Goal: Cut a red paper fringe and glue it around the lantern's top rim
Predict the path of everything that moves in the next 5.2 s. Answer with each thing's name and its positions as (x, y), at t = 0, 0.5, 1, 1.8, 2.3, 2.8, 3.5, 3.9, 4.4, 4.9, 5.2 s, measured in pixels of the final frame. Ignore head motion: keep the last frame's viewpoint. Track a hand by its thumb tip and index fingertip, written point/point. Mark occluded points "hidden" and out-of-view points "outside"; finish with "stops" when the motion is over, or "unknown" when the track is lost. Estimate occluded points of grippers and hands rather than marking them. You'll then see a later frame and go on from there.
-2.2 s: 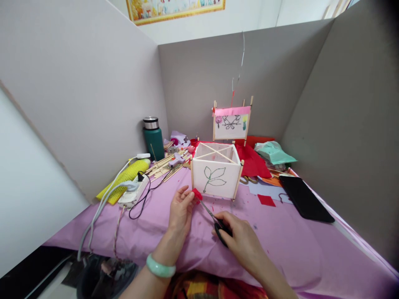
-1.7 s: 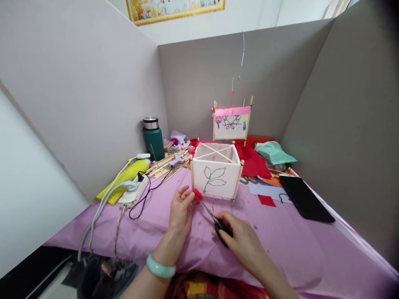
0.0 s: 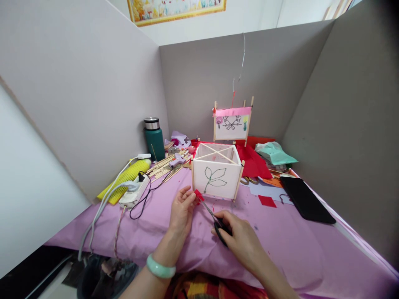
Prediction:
red paper fringe strip: (199, 196) (199, 196) (199, 196) (200, 196) (198, 195) (198, 199) (197, 211) (212, 215) (219, 212) (212, 207) (212, 206)
black-handled scissors: (216, 221) (216, 221) (215, 220) (215, 221) (218, 222) (228, 224) (246, 220) (262, 226) stops
left hand: (196, 193)/(189, 187) (197, 193)/(190, 187) (197, 193)/(190, 187) (197, 194)/(190, 187) (196, 193)/(189, 187) (194, 195)/(190, 188) (187, 204)/(193, 188) (203, 206)/(206, 193) (222, 221)/(223, 214) (215, 211)/(214, 212) (215, 213)/(213, 213)
right hand: (219, 228)/(213, 220) (217, 227)/(212, 220) (218, 227)/(213, 220) (218, 226)/(212, 219) (219, 230)/(214, 220) (230, 233)/(224, 221) (249, 225)/(237, 218) (220, 207)/(222, 214) (224, 202)/(221, 216) (219, 212)/(215, 210) (218, 213)/(214, 215)

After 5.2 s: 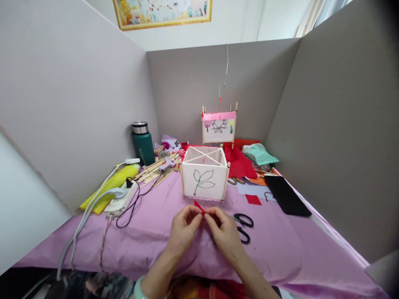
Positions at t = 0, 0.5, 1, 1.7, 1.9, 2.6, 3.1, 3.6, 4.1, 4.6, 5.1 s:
red paper fringe strip: (201, 208) (201, 208) (203, 214) (202, 210) (203, 211) (201, 211) (205, 212) (205, 213) (215, 220) (224, 221) (222, 223)
left hand: (204, 214)/(202, 215) (203, 213)/(203, 215) (202, 211)/(202, 213) (203, 212)/(203, 213) (202, 212)/(202, 214) (204, 214)/(203, 215) (189, 209)/(188, 213) (182, 213)/(181, 215) (208, 210)/(215, 205) (223, 223)/(221, 218) (220, 219)/(214, 226)
right hand: (207, 214)/(203, 216) (207, 215)/(204, 218) (207, 214)/(207, 219) (207, 214)/(206, 217) (208, 214)/(206, 218) (208, 214)/(205, 218) (221, 209)/(220, 212) (229, 209)/(227, 212) (226, 213)/(224, 216) (238, 209)/(234, 212) (238, 206)/(237, 209)

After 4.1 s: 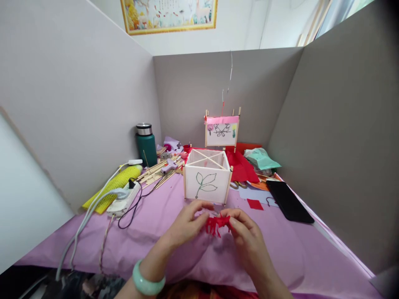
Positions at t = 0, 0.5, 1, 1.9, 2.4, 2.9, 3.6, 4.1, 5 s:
red paper fringe strip: (218, 223) (227, 225) (224, 227) (209, 230) (205, 231) (203, 230) (195, 227) stops
black-handled scissors: (241, 228) (241, 228) (241, 228) (241, 228) (241, 228) (241, 228) (235, 226) (243, 239) (223, 259)
left hand: (210, 213)/(217, 208) (226, 227)/(224, 222) (222, 223)/(216, 229) (210, 215)/(208, 223) (210, 214)/(206, 221) (209, 214)/(205, 221) (198, 211)/(195, 219) (196, 214)/(194, 220) (197, 221)/(194, 221)
right hand: (229, 217)/(227, 220) (242, 213)/(237, 216) (241, 210)/(239, 213) (230, 231)/(219, 234) (223, 221)/(217, 229) (221, 215)/(220, 227) (246, 235)/(243, 235) (247, 249)/(244, 248) (232, 280)/(217, 254)

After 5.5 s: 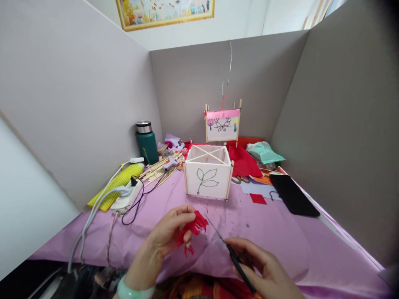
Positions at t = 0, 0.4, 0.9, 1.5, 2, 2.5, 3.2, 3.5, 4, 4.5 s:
black-handled scissors: (228, 248) (225, 254) (226, 253) (226, 258) (226, 253) (225, 255) (226, 253) (224, 253) stops
right hand: (233, 262)/(222, 244) (231, 273)/(218, 250) (231, 270)/(218, 247) (232, 276)/(220, 254) (231, 272)/(217, 249) (230, 273)/(217, 252) (228, 266)/(217, 248) (231, 270)/(217, 247) (230, 268)/(217, 244) (228, 263)/(218, 243)

